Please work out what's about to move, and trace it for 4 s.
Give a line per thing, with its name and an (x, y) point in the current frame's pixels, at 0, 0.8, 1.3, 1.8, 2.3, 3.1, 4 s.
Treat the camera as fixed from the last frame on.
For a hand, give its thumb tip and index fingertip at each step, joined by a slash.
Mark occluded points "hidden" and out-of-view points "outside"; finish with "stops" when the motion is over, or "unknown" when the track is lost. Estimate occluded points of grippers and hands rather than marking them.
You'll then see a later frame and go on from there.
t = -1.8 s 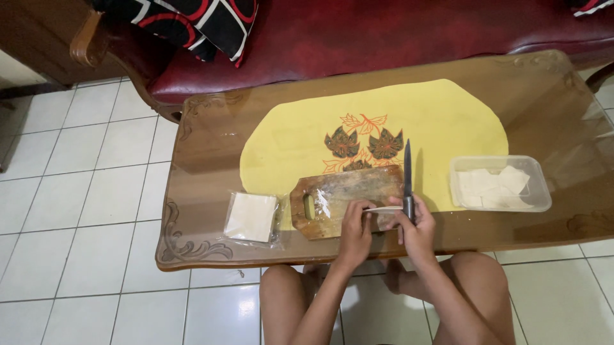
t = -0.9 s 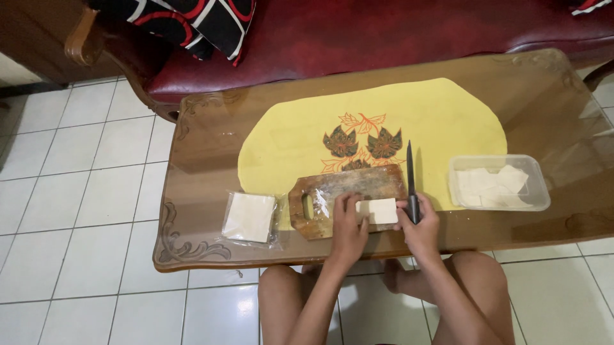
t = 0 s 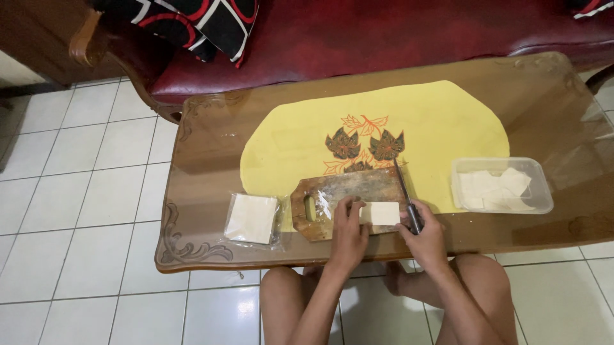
black-handled kitchen knife: (408, 198) (409, 196) (407, 197) (406, 197) (406, 196) (378, 212) (376, 212)
left hand: (370, 226)/(366, 205) (371, 226)/(366, 209) (368, 227)/(366, 212) (368, 228)/(366, 212) (366, 229)/(366, 213) (373, 228)/(375, 215) (375, 228)/(375, 212)
right hand: (399, 227)/(411, 201) (400, 225)/(411, 199) (398, 225)/(407, 199) (399, 223)/(407, 199) (399, 224)/(407, 198) (382, 251)/(384, 220) (381, 254)/(382, 220)

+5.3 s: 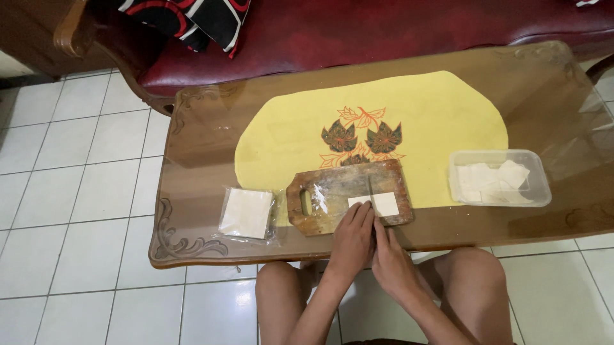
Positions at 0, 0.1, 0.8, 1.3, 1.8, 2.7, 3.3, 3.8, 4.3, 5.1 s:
black-handled kitchen knife: (372, 208) (372, 208) (374, 209) (378, 210) (378, 210) (379, 208) (380, 217) (383, 218) (403, 236) (406, 222)
left hand: (374, 232)/(374, 209) (373, 232)/(374, 209) (372, 230)/(375, 211) (374, 228)/(375, 211) (372, 228)/(375, 210) (373, 230)/(376, 213) (374, 228)/(376, 211) (375, 228)/(376, 209) (369, 219)/(369, 197) (359, 210)/(366, 190)
right hand: (379, 251)/(379, 219) (379, 251)/(379, 218) (381, 251)/(380, 215) (382, 248)/(381, 214) (383, 246)/(381, 211) (382, 240)/(379, 206) (385, 255)/(383, 219) (386, 258)/(385, 220) (408, 272)/(405, 233) (408, 257)/(407, 220)

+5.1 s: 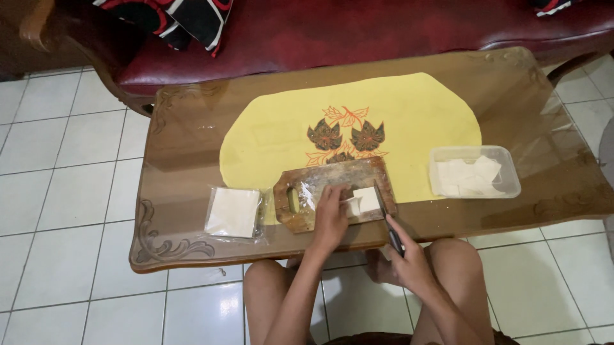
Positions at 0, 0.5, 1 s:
left hand: (343, 207)/(349, 187) (356, 205)/(359, 186) (364, 214)/(361, 187)

